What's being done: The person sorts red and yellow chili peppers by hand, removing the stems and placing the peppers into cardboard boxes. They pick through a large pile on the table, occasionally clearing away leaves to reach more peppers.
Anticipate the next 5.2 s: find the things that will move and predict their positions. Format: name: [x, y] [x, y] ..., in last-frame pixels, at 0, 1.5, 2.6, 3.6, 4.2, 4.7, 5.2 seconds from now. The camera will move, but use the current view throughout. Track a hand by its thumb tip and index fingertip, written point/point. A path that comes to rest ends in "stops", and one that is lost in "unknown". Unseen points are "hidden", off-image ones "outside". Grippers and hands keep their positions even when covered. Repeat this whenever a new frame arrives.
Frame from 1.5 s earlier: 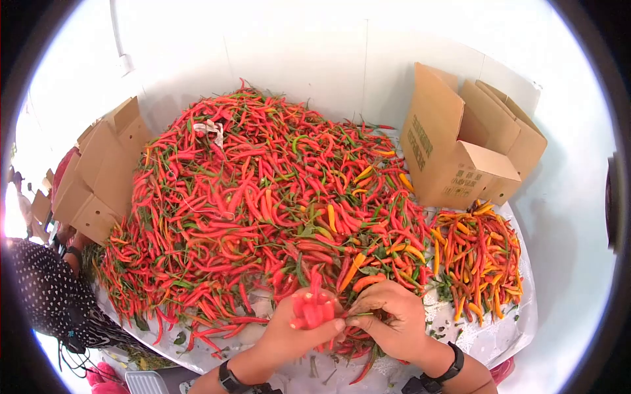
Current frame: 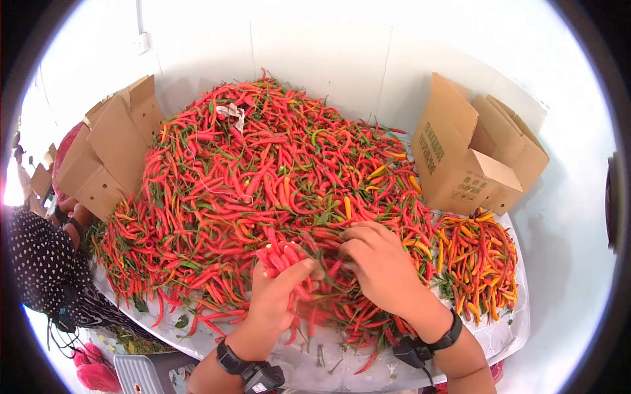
bunch of destemmed red chilies: [283, 264] [316, 282] [290, 269] [321, 281] [331, 297] [339, 307] [320, 284]
long red chili: hidden hidden [386, 268] [362, 282] [355, 323] [359, 330] [338, 306]
left hand: [308, 262]/[302, 253] [345, 299]/[336, 276] [316, 271]/[306, 255] [349, 292]/[343, 276] [357, 321]/[353, 301] [366, 329]/[365, 311] [344, 303]/[339, 279]
right hand: [352, 262]/[347, 250] [394, 268]/[400, 262] [403, 265]/[411, 258] [372, 324]/[368, 314] [383, 301]/[382, 286] [380, 301]/[377, 310] [414, 261]/[420, 251]

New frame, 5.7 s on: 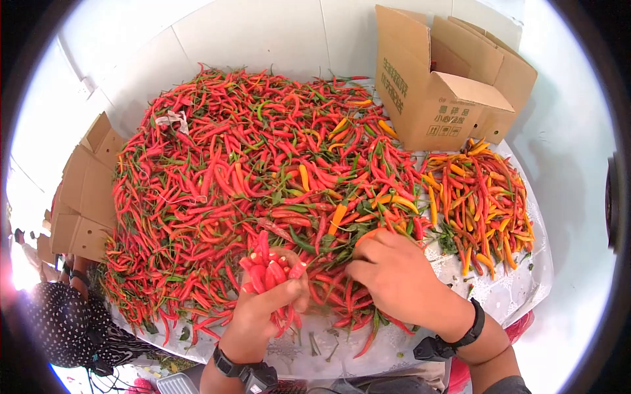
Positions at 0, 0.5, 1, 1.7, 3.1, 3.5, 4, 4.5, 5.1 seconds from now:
bunch of destemmed red chilies: [268, 273] [262, 273] [261, 273] [263, 274] [291, 297] [279, 282] [358, 261] [497, 146] [458, 29]
red chili with orange shoulder: hidden hidden [359, 239] [358, 250] [330, 293] [310, 274] [385, 261] [502, 171] hidden
left hand: [296, 284]/[292, 264] [293, 284]/[287, 265] [292, 284]/[284, 261] [294, 285]/[287, 264] [329, 309]/[308, 280] [312, 289]/[274, 233] [383, 280]/[366, 240] [503, 177]/[495, 141] [471, 45]/[451, 28]
right hand: [367, 280]/[356, 273] [345, 307]/[351, 292] [369, 236]/[359, 229] [365, 249]/[361, 222] [365, 259]/[356, 267] [373, 264]/[374, 237] [404, 236]/[398, 245] [462, 158]/[449, 174] [418, 190]/[422, 176]

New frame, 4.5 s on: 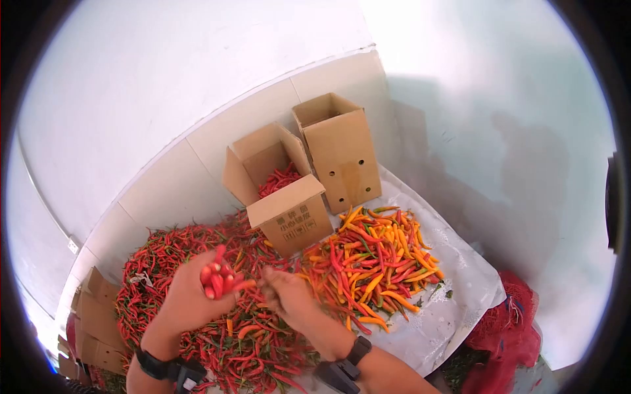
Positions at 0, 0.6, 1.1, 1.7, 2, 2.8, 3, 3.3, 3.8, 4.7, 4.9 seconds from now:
bunch of destemmed red chilies: [219, 279] [262, 145] hidden hidden hidden hidden hidden hidden hidden hidden hidden
slender red chili: hidden hidden hidden hidden hidden hidden hidden [224, 302] [203, 318] [231, 371] [227, 370]
left hand: [235, 291]/[222, 274] [276, 152]/[260, 147] [209, 224]/[203, 209] [210, 343]/[202, 330] [175, 339]/[179, 329] [216, 355]/[195, 336] [214, 354]/[199, 339] [197, 357]/[191, 348] [207, 363]/[196, 356] [234, 369]/[227, 364] [227, 367]/[224, 363]
right hand: [267, 269]/[262, 284] [270, 294]/[277, 280] [270, 293]/[279, 279] [239, 305]/[246, 289] [203, 339]/[188, 314] [242, 322]/[239, 316] [229, 338]/[230, 334] [228, 316]/[235, 314] [209, 320]/[211, 315] [232, 365]/[236, 366] [228, 344]/[233, 347]

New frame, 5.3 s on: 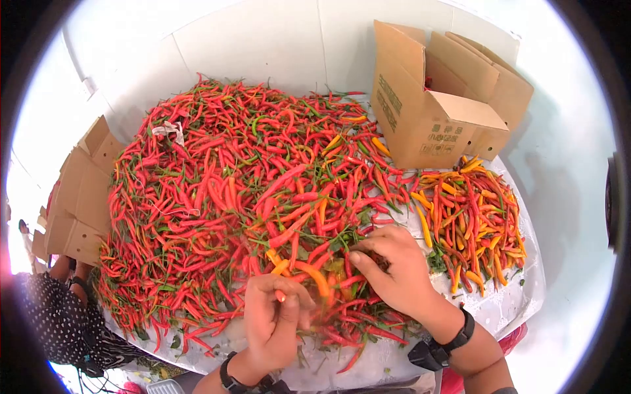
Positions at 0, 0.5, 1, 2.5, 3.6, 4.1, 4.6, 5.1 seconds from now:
small bunch of red and orange chilies: hidden hidden [315, 333] [284, 308] [305, 324] [173, 393] [187, 384] [307, 295]
slender red chili: [280, 295] [291, 324] hidden hidden hidden hidden hidden hidden
curved red chili: [348, 282] [350, 304] [340, 324] hidden hidden hidden hidden hidden
spoiled yellow chili: hidden hidden [339, 269] [339, 269] [333, 285] [188, 376] hidden hidden
left hand: [292, 295]/[287, 288] [315, 308]/[325, 297] [345, 325]/[341, 325] [309, 296]/[312, 295] [342, 318]/[333, 304] [194, 390]/[187, 387] [205, 380]/[212, 384] [322, 293]/[331, 283]
right hand: [359, 259]/[362, 251] [374, 281]/[367, 270] [351, 322]/[352, 311] [364, 295]/[374, 286] [355, 308]/[354, 299] [364, 310]/[366, 300] [369, 290]/[365, 279] [339, 282]/[342, 273]

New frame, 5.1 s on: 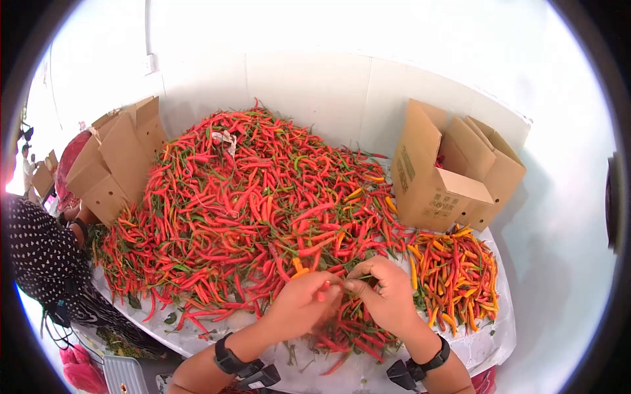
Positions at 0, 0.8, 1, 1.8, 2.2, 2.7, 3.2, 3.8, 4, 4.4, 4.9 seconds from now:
small bunch of red and orange chilies: [322, 292] [297, 285] [304, 291] [313, 302] [323, 318] [298, 289] [266, 275] [297, 288] [303, 295] [313, 310] [313, 313]
orange-red chili: hidden hidden hidden hidden [306, 280] [313, 280] [319, 279] [332, 276] [327, 288] [331, 309] [333, 310]
left hand: [335, 291]/[341, 287] [319, 287]/[321, 284] [323, 291]/[326, 291] [334, 303]/[338, 310] [339, 321]/[335, 324] [314, 291]/[319, 295] [282, 266]/[286, 274] [320, 287]/[325, 275] [322, 293]/[328, 284] [334, 313]/[339, 312] [335, 313]/[346, 312]
right hand: [350, 284]/[353, 278] [368, 274]/[369, 257] [355, 270]/[352, 256] [346, 307]/[343, 296] [341, 314]/[345, 310] [358, 287]/[356, 273] [365, 278]/[359, 261] [347, 296]/[350, 288] [327, 313]/[334, 304] [342, 303]/[349, 292] [349, 309]/[351, 302]

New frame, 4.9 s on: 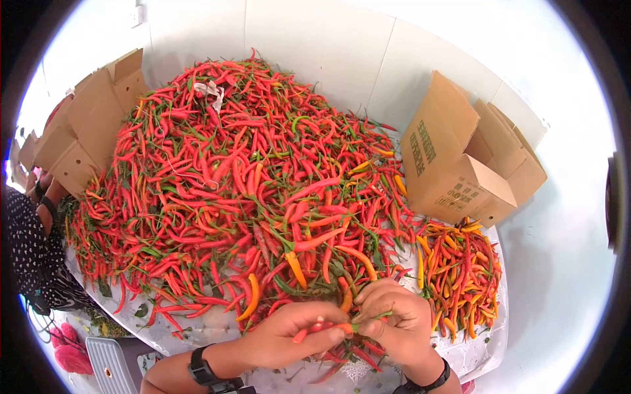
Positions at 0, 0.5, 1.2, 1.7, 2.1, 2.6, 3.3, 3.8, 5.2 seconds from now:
small bunch of red and orange chilies: [311, 331] [256, 278] [286, 304] [306, 317] [307, 317] [290, 291] [293, 297] [306, 316] [304, 302]
orange-red chili: [337, 332] [265, 271] [294, 302] [315, 314] [317, 314] [287, 282] [294, 292] [313, 313] hidden
thin red chili: hidden hidden [333, 326] [329, 334] [324, 339] [301, 303] hidden hidden hidden
left hand: [340, 335]/[352, 331] [286, 276]/[274, 275] [318, 303]/[323, 293] [333, 321]/[334, 307] [333, 319]/[339, 311] [299, 282]/[310, 281] [316, 297]/[321, 291] [334, 321]/[336, 318] [326, 308]/[324, 307]
right hand: [357, 329]/[361, 320] [340, 277]/[335, 259] [347, 327]/[348, 314] [345, 308]/[351, 302] [351, 298]/[345, 302] [339, 291]/[347, 273] [333, 341]/[342, 322] [339, 320]/[354, 313] [335, 263]/[341, 247]

